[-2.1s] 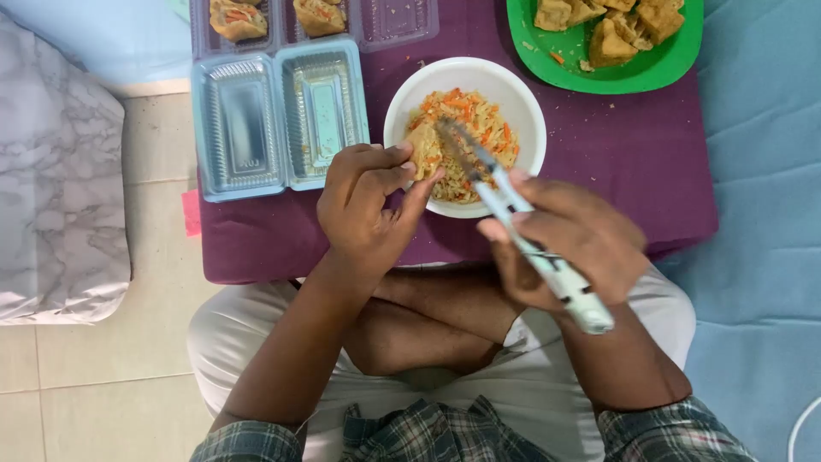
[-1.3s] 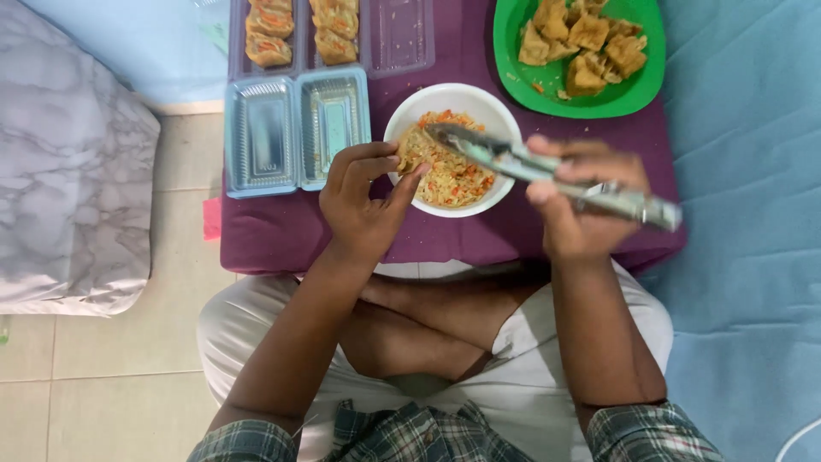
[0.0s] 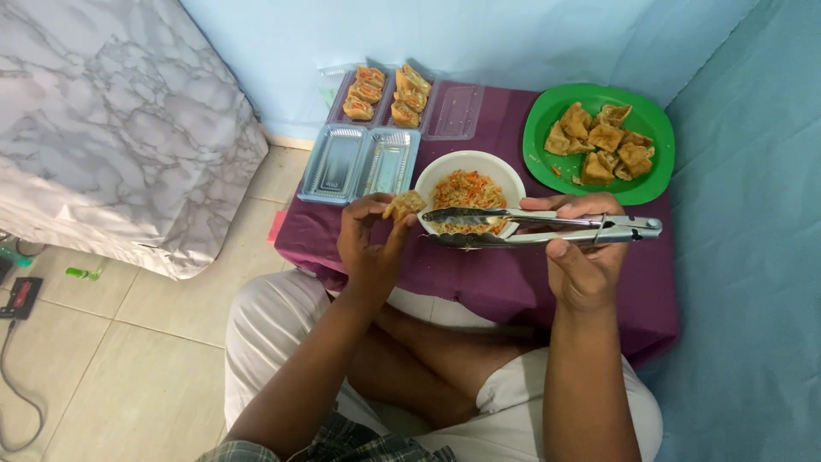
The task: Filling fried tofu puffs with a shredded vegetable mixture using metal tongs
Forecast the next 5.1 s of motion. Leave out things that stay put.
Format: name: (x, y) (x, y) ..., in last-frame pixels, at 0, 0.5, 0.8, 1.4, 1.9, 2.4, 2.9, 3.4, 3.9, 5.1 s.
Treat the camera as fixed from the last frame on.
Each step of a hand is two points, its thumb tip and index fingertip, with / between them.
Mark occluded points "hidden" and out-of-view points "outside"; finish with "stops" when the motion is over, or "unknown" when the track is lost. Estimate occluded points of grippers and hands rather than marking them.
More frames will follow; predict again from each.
metal tongs: (541, 227) (574, 205) (592, 202) (535, 205) (527, 208) (529, 208) (536, 209) (574, 206) (531, 233) (563, 218)
fried tofu puff: (405, 205) (423, 186) (427, 193) (447, 211) (444, 212) (442, 214) (442, 214) (441, 208) stops
left hand: (415, 215)/(385, 205) (429, 193)/(406, 182) (433, 201)/(411, 192) (451, 226)/(429, 215) (453, 230)/(432, 217) (452, 231)/(431, 216) (448, 232)/(426, 216) (447, 225)/(425, 213) (440, 220)/(419, 205) (442, 225)/(417, 207)
right hand: (551, 240)/(572, 217) (601, 224)/(630, 171) (632, 205)/(648, 178) (564, 197)/(574, 190) (554, 198)/(564, 188) (554, 199)/(565, 188) (566, 197)/(571, 193) (569, 213)/(613, 192) (513, 254)/(552, 225) (560, 229)/(609, 213)

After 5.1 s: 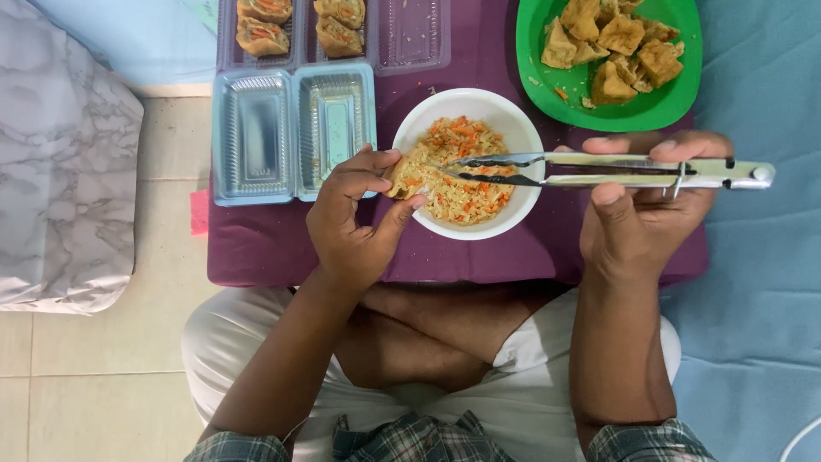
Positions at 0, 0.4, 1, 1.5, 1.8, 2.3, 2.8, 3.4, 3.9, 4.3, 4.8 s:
metal tongs: (600, 171) (606, 189) (589, 191) (618, 188) (550, 236) (475, 274) (579, 215) (544, 184) (527, 207) (615, 188) (558, 187)
right hand: (599, 190)/(674, 155) (586, 214)/(666, 180) (569, 218)/(645, 181) (598, 219)/(690, 180) (523, 241)/(578, 241) (450, 275)/(484, 288) (553, 225)/(614, 217) (514, 194)/(560, 180) (509, 230)/(540, 204) (572, 210)/(630, 176) (521, 188)/(571, 179)

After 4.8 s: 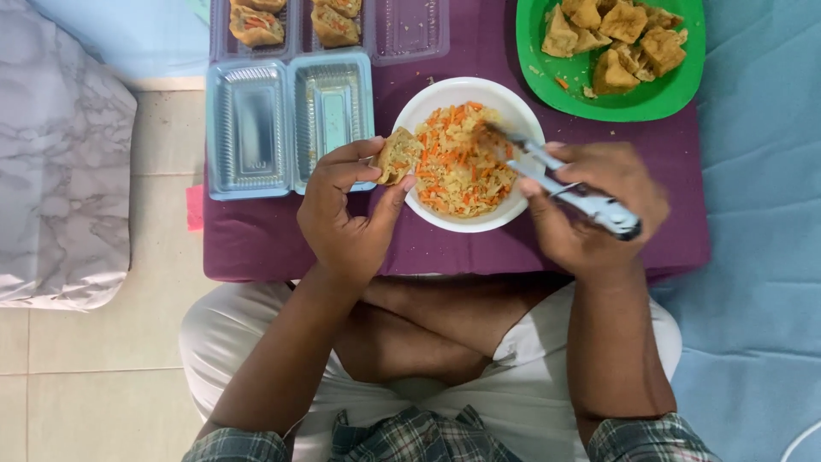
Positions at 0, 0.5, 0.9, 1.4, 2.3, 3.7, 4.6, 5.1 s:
metal tongs: (555, 177) (576, 169) (529, 201) (544, 185) (547, 167) (554, 186) (573, 188) (612, 188)
fried tofu puff: (398, 155) (396, 154) (396, 155) (398, 156) (398, 154) (399, 156) (411, 172) (409, 165)
left hand: (410, 181)/(370, 174) (411, 180)/(371, 172) (409, 182)/(369, 174) (412, 181)/(370, 174) (410, 180)/(369, 174) (411, 182)/(371, 174) (423, 200)/(380, 187) (419, 199)/(372, 185)
right hand: (518, 179)/(568, 169) (543, 182)/(604, 159) (508, 222)/(545, 193) (527, 187)/(575, 164) (522, 186)/(571, 160) (529, 210)/(568, 177) (564, 212)/(641, 182) (596, 207)/(684, 192)

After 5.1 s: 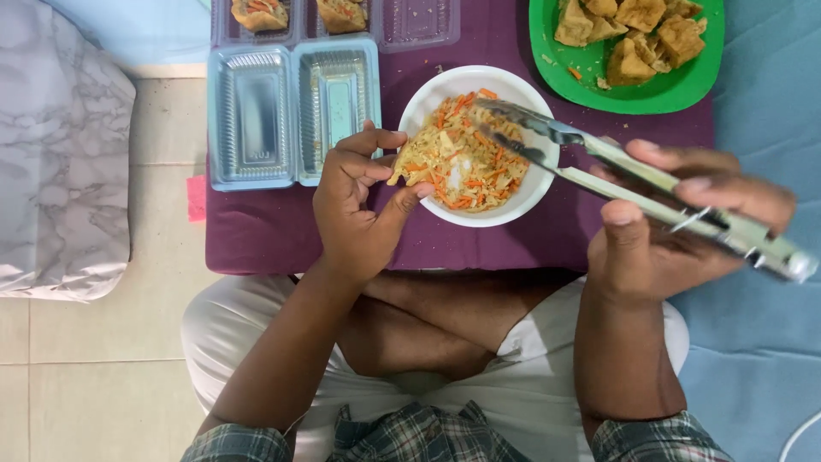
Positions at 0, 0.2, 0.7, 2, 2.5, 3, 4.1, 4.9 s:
metal tongs: (631, 184) (587, 224) (517, 243) (481, 259) (524, 244) (504, 272) (519, 251) (490, 253)
left hand: (428, 191)/(380, 176) (432, 185)/(390, 176) (436, 188)/(395, 182) (428, 188)/(410, 191) (440, 188)/(410, 187) (425, 188)/(404, 188) (443, 194)/(411, 196) (432, 196)/(415, 200)
right hand: (614, 204)/(708, 189) (561, 224)/(620, 231) (491, 247)/(542, 254) (454, 263)/(488, 276) (497, 249)/(537, 258) (473, 284)/(520, 292) (493, 256)/(548, 262) (463, 257)/(499, 268)

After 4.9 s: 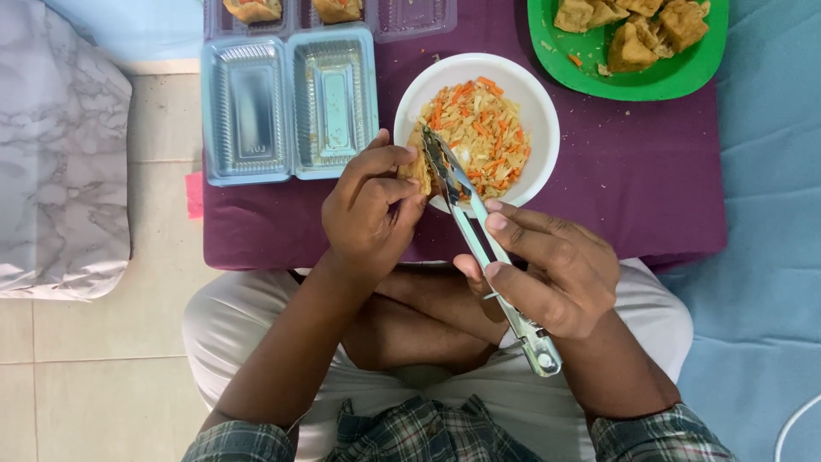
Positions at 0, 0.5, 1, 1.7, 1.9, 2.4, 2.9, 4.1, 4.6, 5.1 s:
metal tongs: (486, 246) (493, 251) (529, 285) (629, 159) (623, 185) (486, 252) (515, 260) (603, 126) (507, 223) (510, 223)
fried tofu puff: (418, 160) (418, 161) (415, 150) (427, 152) (423, 149) (414, 147) (414, 147) (418, 139) stops
left hand: (427, 188)/(409, 193) (426, 186)/(409, 193) (421, 180)/(399, 184) (437, 185)/(394, 181) (435, 179)/(392, 176) (427, 174)/(400, 172) (429, 174)/(397, 171) (432, 171)/(388, 163) (435, 174)/(398, 173) (439, 171)/(399, 169)
right hand: (459, 250)/(495, 262) (468, 255)/(504, 268) (502, 289)/(540, 295) (644, 169)/(705, 144) (613, 194)/(687, 182) (463, 260)/(495, 269) (502, 294)/(517, 275) (613, 132)/(659, 117) (489, 232)/(510, 232) (483, 230)/(512, 239)

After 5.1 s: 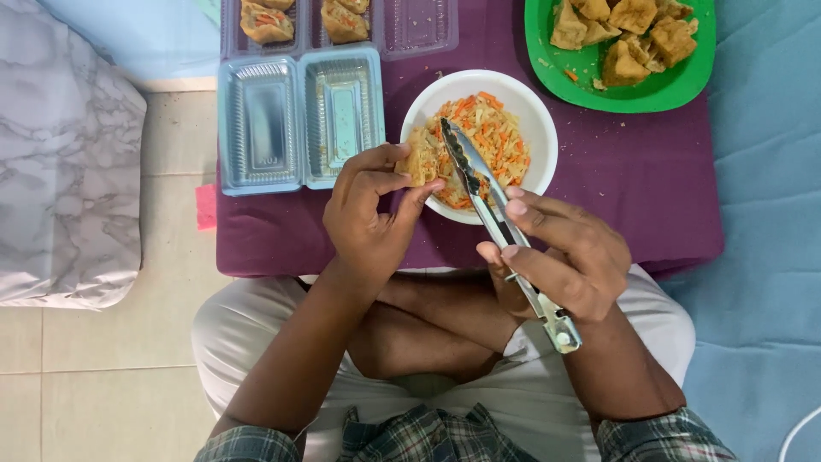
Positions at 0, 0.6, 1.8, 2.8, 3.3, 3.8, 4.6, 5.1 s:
metal tongs: (505, 231) (480, 232) (496, 197) (475, 207) (483, 224) (501, 199) (612, 180) (637, 149)
fried tofu puff: (422, 155) (421, 151) (434, 110) (418, 110) (418, 106) (429, 117) (428, 114) (422, 120)
left hand: (438, 184)/(400, 183) (430, 176)/(414, 146) (442, 145)/(414, 93) (426, 145)/(410, 105) (422, 142)/(405, 105) (431, 150)/(419, 113) (398, 139)/(398, 109) (426, 157)/(390, 115)
right hand: (480, 238)/(508, 246) (465, 242)/(479, 255) (473, 223)/(488, 219) (462, 235)/(469, 239) (475, 251)/(478, 255) (485, 228)/(501, 229) (609, 207)/(657, 184) (637, 168)/(718, 127)

